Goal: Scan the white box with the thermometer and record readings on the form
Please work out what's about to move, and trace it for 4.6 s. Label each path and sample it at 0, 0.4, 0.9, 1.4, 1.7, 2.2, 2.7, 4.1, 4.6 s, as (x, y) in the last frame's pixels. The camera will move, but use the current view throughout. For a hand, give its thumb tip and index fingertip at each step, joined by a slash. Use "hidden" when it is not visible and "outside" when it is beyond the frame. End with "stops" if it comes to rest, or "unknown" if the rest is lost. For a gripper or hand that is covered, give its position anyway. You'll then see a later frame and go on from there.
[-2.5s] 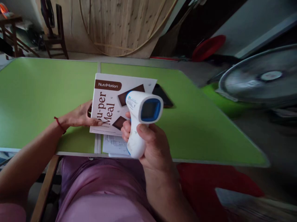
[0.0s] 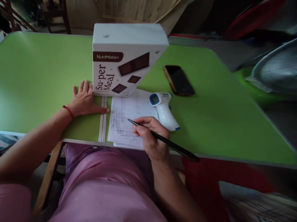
black pen: (162, 139) (158, 138) (156, 139) (157, 138) (157, 138) (157, 138) (157, 139) (159, 138) (160, 138)
right hand: (135, 125)/(135, 125) (129, 125)/(129, 127) (128, 126)/(128, 128) (130, 125)/(129, 127) (129, 126)/(129, 129) (130, 125)/(130, 129) (131, 126)/(130, 129) (132, 124)/(131, 127) (134, 122)/(133, 124)

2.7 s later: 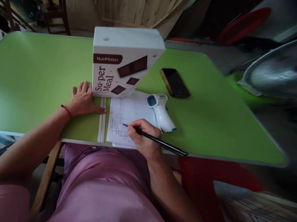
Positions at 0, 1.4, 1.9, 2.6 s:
white Su-per Meal box: (125, 62) (125, 62) (125, 62) (116, 63)
black pen: (155, 139) (157, 138) (158, 138) (140, 128)
left hand: (107, 112)/(94, 85) (106, 112)/(96, 85) (106, 112)/(96, 85) (97, 91)/(92, 76)
right hand: (129, 126)/(128, 129) (131, 125)/(130, 128) (132, 123)/(132, 125) (129, 122)/(129, 113)

